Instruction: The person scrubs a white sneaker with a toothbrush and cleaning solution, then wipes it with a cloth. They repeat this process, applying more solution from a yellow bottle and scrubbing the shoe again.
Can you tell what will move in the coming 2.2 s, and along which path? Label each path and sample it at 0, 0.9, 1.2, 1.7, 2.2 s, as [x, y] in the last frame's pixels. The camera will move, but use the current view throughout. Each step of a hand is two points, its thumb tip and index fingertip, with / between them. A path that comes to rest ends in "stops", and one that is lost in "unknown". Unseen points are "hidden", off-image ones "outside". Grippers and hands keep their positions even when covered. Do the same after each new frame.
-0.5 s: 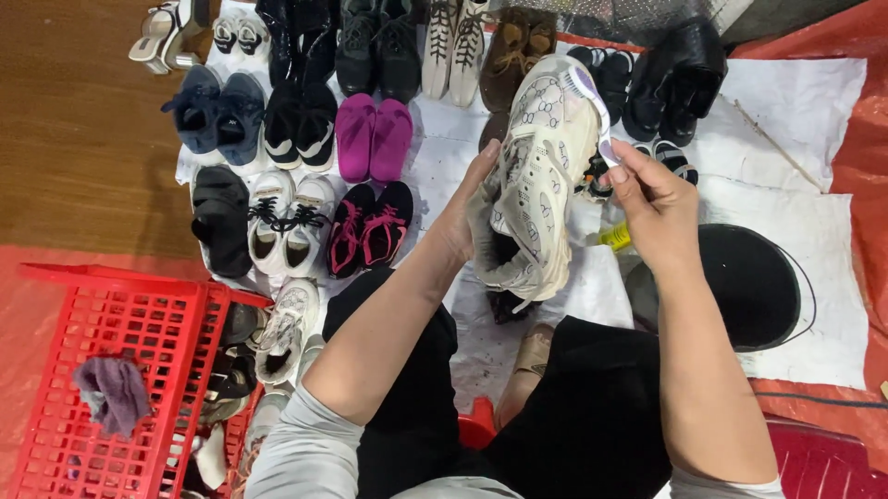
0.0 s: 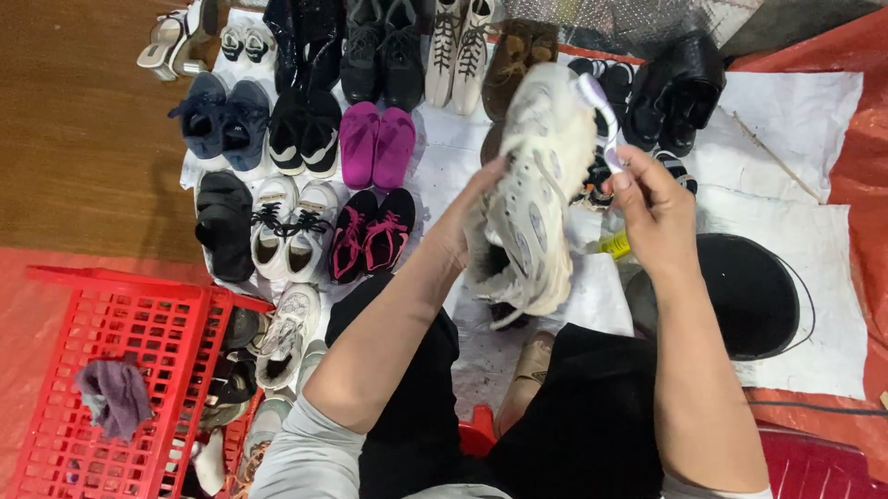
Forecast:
left hand: [495, 150]/[536, 165] [540, 184]/[481, 126] [526, 175]/[477, 127] [486, 150]/[451, 140] [487, 143]/[526, 151]
right hand: [618, 177]/[613, 151] [606, 184]/[596, 165] [612, 202]/[603, 178] [611, 233]/[599, 210] [599, 237]/[587, 213]

